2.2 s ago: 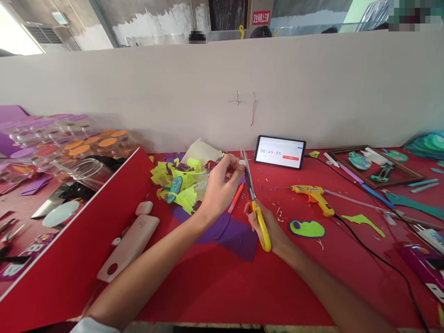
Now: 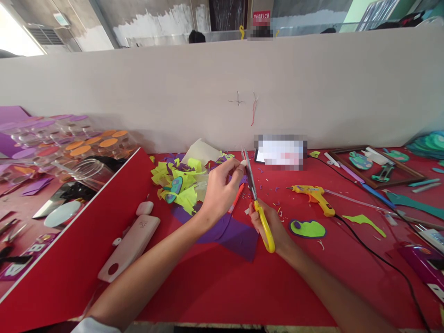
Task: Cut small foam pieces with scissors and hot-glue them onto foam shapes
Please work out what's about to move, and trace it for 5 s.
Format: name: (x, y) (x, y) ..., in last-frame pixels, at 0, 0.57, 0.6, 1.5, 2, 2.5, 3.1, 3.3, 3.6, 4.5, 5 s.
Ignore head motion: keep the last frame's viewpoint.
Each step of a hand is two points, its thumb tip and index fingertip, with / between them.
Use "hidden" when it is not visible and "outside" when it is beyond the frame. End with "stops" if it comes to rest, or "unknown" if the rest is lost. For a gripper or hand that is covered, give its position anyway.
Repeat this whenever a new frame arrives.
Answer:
small white foam piece: (243, 163) (244, 164) (244, 164) (241, 162) (240, 161) (239, 161) (239, 160) (238, 159) (237, 158) (232, 157) (236, 157)
left hand: (241, 167)/(238, 181) (242, 169)/(239, 182) (242, 169)/(239, 182) (236, 166)/(238, 175) (236, 163)/(238, 171) (238, 162)/(237, 170) (236, 162)/(235, 170) (236, 161)/(235, 169) (235, 160)/(234, 168) (233, 158)/(232, 163) (237, 157)/(235, 159)

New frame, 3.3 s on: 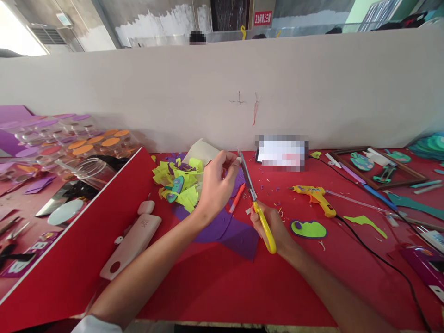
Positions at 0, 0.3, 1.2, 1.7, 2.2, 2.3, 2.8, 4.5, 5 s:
small white foam piece: (239, 159) (238, 158) (233, 157) (237, 157) (243, 164) (245, 166) (248, 166) (245, 162) (245, 164)
left hand: (237, 161)/(237, 169) (237, 160)/(235, 168) (235, 158)/(234, 163) (239, 157)/(236, 159) (243, 164)/(239, 171) (245, 165)/(241, 172) (248, 167)/(243, 177) (244, 163)/(240, 170) (245, 166)/(241, 172)

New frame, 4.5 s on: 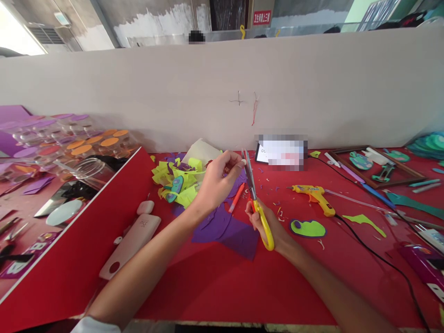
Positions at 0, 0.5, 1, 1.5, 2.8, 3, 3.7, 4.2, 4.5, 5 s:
yellow-handled scissors: (255, 201) (255, 200) (256, 201) (256, 201) (246, 233) (244, 229) (242, 233) (241, 236) (238, 231) (270, 195)
small white foam piece: (244, 162) (244, 163) (243, 165) (243, 166) (265, 193) (267, 196) (285, 210) (299, 222) stops
left hand: (243, 163)/(239, 170) (244, 165)/(241, 171) (242, 167)/(240, 172) (241, 168)/(240, 173) (293, 212)/(288, 213) (267, 195)/(268, 198) (299, 217)/(302, 225) (289, 205)/(293, 210) (245, 169)/(250, 174) (246, 207)/(248, 209)
right hand: (250, 210)/(249, 215) (254, 211)/(249, 214) (252, 209)/(250, 215) (251, 209)/(254, 216) (240, 265)/(251, 249) (233, 257)/(247, 243) (232, 264)/(249, 245) (230, 263)/(249, 245) (226, 253)/(246, 240) (259, 202)/(262, 210)

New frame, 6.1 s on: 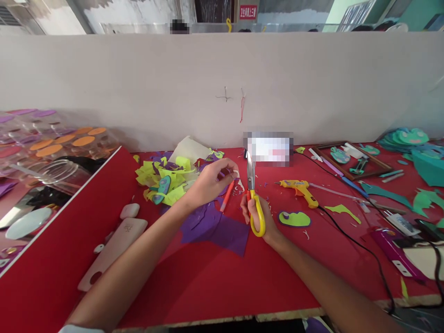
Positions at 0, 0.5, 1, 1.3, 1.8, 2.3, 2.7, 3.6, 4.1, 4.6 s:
yellow-handled scissors: (253, 191) (247, 195) (245, 197) (245, 196) (245, 196) (247, 196) (246, 196) stops
small white foam piece: (236, 172) (234, 164) (234, 164) (234, 165) (233, 164) (234, 163) (233, 163) (229, 161) stops
left hand: (235, 174)/(235, 176) (233, 166)/(232, 172) (234, 166)/(232, 174) (234, 167)/(232, 175) (233, 165)/(231, 172) (234, 164)/(231, 173) (232, 163)/(229, 171) (227, 159)/(225, 167) stops
right hand: (249, 198)/(243, 206) (243, 205)/(241, 210) (238, 207)/(241, 210) (237, 207)/(242, 211) (237, 206)/(243, 211) (239, 204)/(245, 211) (239, 205)/(246, 211) (238, 207)/(247, 213) stops

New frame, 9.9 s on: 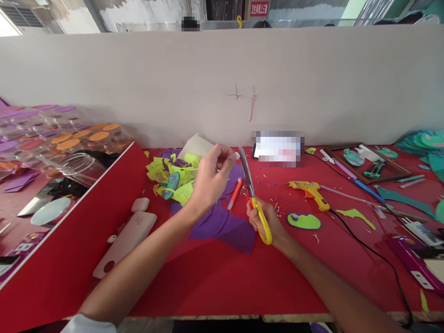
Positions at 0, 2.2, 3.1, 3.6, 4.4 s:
left hand: (233, 157)/(233, 163) (232, 161)/(230, 165) (239, 158)/(237, 157) (239, 159)/(238, 163) (242, 162)/(239, 170)

